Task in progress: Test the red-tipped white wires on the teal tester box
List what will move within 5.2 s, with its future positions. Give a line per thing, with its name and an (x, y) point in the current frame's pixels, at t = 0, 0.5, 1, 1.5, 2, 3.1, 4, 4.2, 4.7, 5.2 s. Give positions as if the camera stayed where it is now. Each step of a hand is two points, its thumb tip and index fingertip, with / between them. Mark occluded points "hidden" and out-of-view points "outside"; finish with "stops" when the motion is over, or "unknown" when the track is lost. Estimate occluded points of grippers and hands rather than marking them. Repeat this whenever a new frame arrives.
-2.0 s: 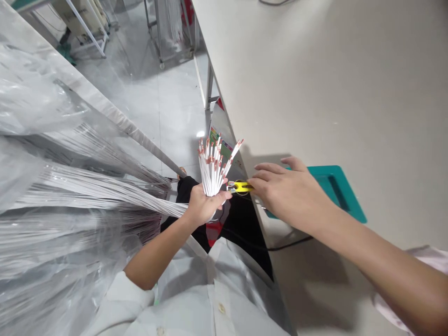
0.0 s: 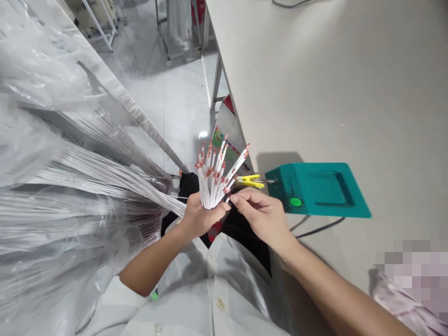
bundle of red-tipped white wires: (211, 192) (217, 190) (215, 192) (216, 197) (216, 193) (221, 172) (207, 177) (209, 187) (210, 195) (216, 192)
left hand: (230, 204)/(229, 192) (230, 206)/(231, 199) (229, 204)/(229, 195) (230, 205)/(230, 198) (230, 205)/(230, 198) (239, 185)/(237, 173) (228, 192)/(224, 181) (228, 206)/(224, 197) (227, 217)/(224, 214) (228, 208)/(226, 202)
right hand: (233, 196)/(232, 204) (239, 204)/(230, 198) (240, 203)/(229, 203) (235, 196)/(233, 203) (236, 198)/(232, 201) (262, 178)/(267, 180) (245, 202)/(239, 190) (232, 207)/(225, 199) (227, 212)/(225, 211) (228, 203)/(225, 199)

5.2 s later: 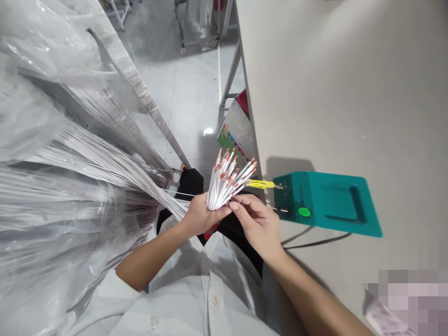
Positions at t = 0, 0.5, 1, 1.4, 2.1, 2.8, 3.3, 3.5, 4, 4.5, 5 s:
bundle of red-tipped white wires: (221, 191) (205, 186) (215, 191) (221, 195) (222, 200) (201, 187) (208, 194) (209, 194) (211, 194) (216, 200) (218, 195)
left hand: (232, 209)/(230, 202) (222, 192)/(220, 197) (234, 203)/(232, 199) (231, 205)/(230, 203) (231, 217)/(223, 221) (222, 203)/(217, 208) (226, 206)/(226, 215) (225, 204)/(226, 216) (229, 206)/(229, 214) (224, 210)/(226, 201) (233, 211)/(230, 207)
right hand: (233, 204)/(230, 200) (236, 201)/(232, 202) (236, 202)/(230, 201) (238, 201)/(237, 212) (237, 217)/(231, 218) (225, 200)/(220, 202) (228, 207)/(223, 204) (230, 205)/(228, 206) (236, 207)/(227, 203) (233, 210)/(234, 217) (243, 205)/(234, 205)

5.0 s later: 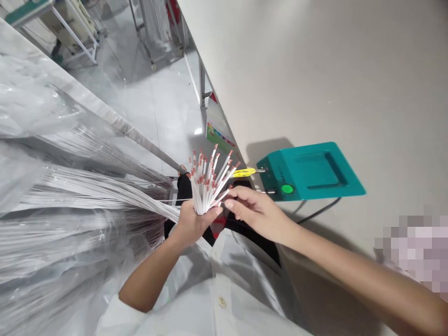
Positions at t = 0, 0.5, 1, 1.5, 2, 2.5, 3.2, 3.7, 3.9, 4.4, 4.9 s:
bundle of red-tipped white wires: (204, 196) (206, 181) (209, 169) (214, 170) (205, 177) (205, 190) (203, 191) (202, 186) (210, 191) (208, 191) (208, 195)
left hand: (221, 208)/(220, 204) (223, 193)/(221, 182) (231, 181)/(225, 171) (230, 181)/(226, 178) (224, 186)/(219, 178) (226, 204)/(224, 201) (221, 210)/(222, 212) (217, 198)/(217, 191) (225, 204)/(225, 199) (220, 200)/(219, 197) (219, 204)/(220, 208)
right hand: (226, 200)/(221, 201) (256, 174)/(248, 167) (255, 169)/(254, 173) (252, 172)/(248, 168) (242, 182)/(238, 167) (223, 201)/(218, 197) (223, 206)/(219, 203) (227, 202)/(224, 191) (227, 196)/(225, 198) (219, 205)/(216, 211) (223, 200)/(222, 205)

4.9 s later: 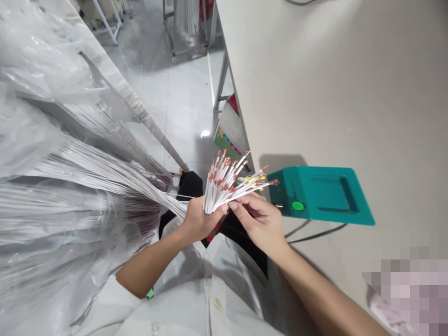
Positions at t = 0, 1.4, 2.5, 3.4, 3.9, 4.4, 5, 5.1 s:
bundle of red-tipped white wires: (217, 195) (202, 188) (210, 192) (215, 194) (220, 182) (221, 169) (224, 173) (222, 174)
left hand: (227, 206)/(227, 210) (224, 204)/(221, 212) (229, 207)/(225, 215) (232, 207)/(231, 198) (236, 196)/(236, 191) (241, 181)/(237, 170) (241, 185)/(238, 177) (240, 186)/(236, 176)
right hand: (233, 203)/(231, 208) (226, 197)/(222, 200) (235, 207)/(226, 203) (239, 203)/(232, 207) (274, 183)/(265, 176) (262, 183)/(264, 183) (260, 184)/(257, 171) (257, 184)/(256, 169)

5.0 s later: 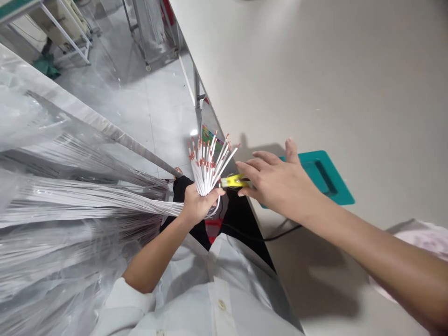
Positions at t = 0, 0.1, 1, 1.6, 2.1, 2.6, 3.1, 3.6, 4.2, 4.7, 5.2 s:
bundle of red-tipped white wires: (205, 179) (204, 181) (198, 201) (197, 200) (175, 197) (188, 205) (198, 206) (190, 206) (186, 209) (190, 208) (188, 205)
left hand: (223, 189)/(220, 180) (222, 190)/(218, 180) (219, 218)/(222, 208) (216, 209)/(216, 210) (194, 197)/(197, 200) (205, 208)/(207, 205) (211, 212)/(211, 205) (207, 211)/(207, 215) (208, 221)/(207, 223) (208, 213)/(211, 219) (206, 211)/(211, 220)
right hand: (241, 184)/(236, 171) (238, 185)/(234, 170) (216, 209)/(215, 211) (222, 198)/(222, 206) (216, 210)/(213, 214) (211, 217)/(204, 216) (213, 211)/(210, 215) (216, 207)/(211, 208) (209, 223)/(208, 220) (211, 209)/(208, 212) (222, 214)/(214, 213)

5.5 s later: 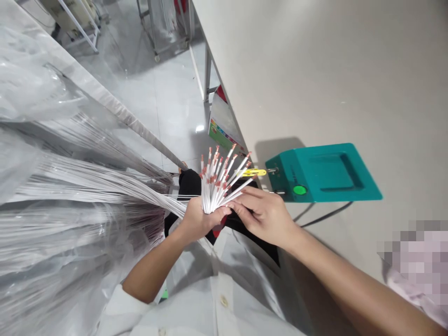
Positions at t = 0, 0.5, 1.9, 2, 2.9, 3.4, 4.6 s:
bundle of red-tipped white wires: (213, 196) (213, 173) (212, 173) (208, 175) (213, 187) (217, 193) (217, 174)
left hand: (230, 209)/(227, 212) (230, 183)/(227, 171) (233, 183)/(226, 170) (230, 185)/(226, 175) (232, 207)/(235, 199) (230, 205)/(232, 198) (234, 186)/(231, 176)
right hand: (232, 202)/(225, 208) (264, 171)/(263, 175) (247, 182)/(245, 163) (252, 183)/(242, 174) (238, 200)/(228, 200) (228, 199)/(228, 202) unknown

